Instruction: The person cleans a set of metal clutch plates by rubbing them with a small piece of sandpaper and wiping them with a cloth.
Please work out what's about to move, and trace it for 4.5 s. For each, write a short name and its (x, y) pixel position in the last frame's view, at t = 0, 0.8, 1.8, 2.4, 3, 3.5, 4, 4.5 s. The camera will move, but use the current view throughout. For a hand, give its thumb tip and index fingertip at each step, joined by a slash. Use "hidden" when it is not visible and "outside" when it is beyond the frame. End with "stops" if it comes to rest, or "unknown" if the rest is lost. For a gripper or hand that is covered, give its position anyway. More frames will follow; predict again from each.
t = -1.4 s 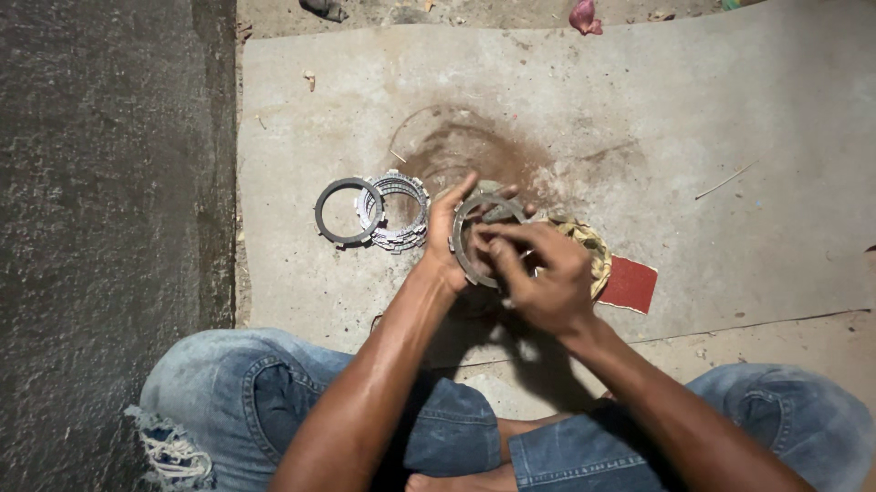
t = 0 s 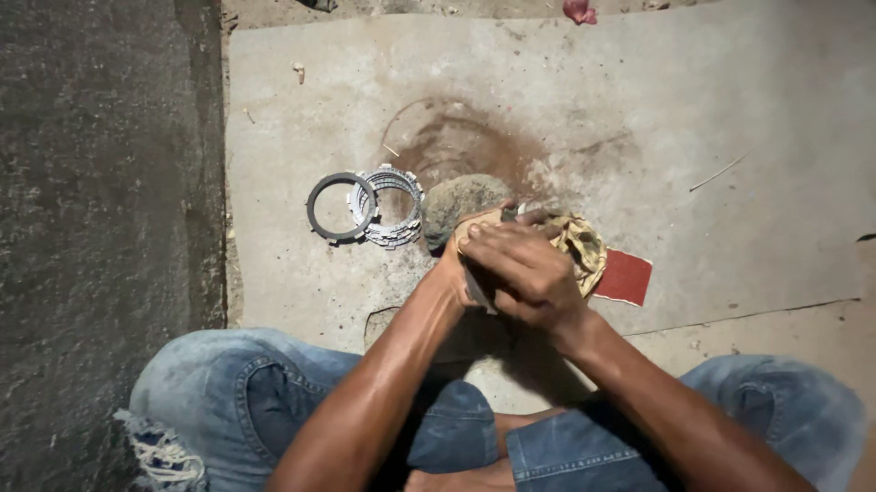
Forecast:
toothed metal clutch plate ring: (501, 260) (506, 261) (477, 249) (507, 210) (506, 222) (495, 222) stops
small folded piece of sandpaper: (476, 260) hidden (553, 181) (552, 186) (559, 186) (537, 204) (536, 213) (482, 240)
left hand: (502, 213)/(537, 219) (506, 199)/(538, 207) (469, 172)/(537, 189) (467, 175)/(483, 197) (472, 179)/(523, 185) (458, 167)/(513, 166) (461, 173)/(512, 172) (468, 180)/(509, 172)
right hand: (490, 270)/(483, 235) (482, 262)/(484, 239) (573, 189)/(565, 176) (551, 196)/(553, 192) (550, 191)/(554, 186) (549, 196)/(537, 199) (531, 206)/(534, 201) (474, 260)/(484, 230)

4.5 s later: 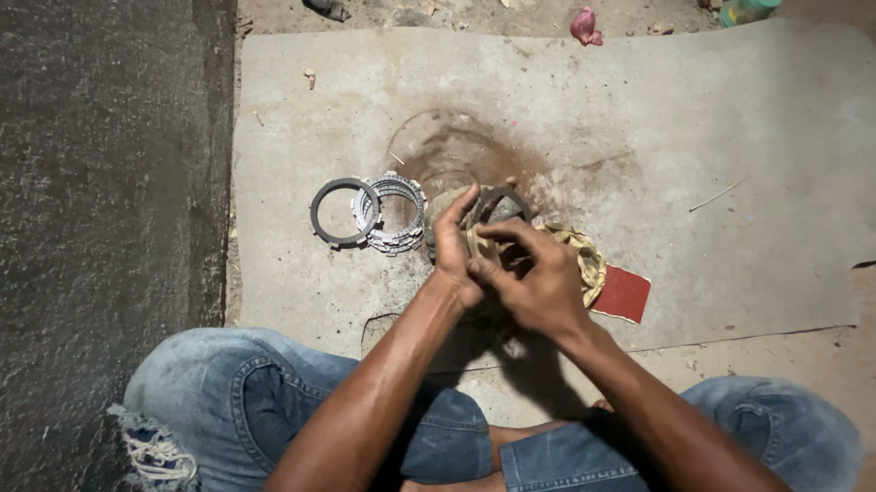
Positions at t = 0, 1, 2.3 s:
toothed metal clutch plate ring: (498, 232) (509, 248) (513, 258)
small folded piece of sandpaper: (483, 249) (493, 248) (506, 248)
left hand: (471, 189)/(511, 183) (485, 195)/(532, 202) (484, 191)/(532, 217)
right hand: (474, 268)/(486, 238) (483, 247)/(503, 257) (493, 248)/(502, 249)

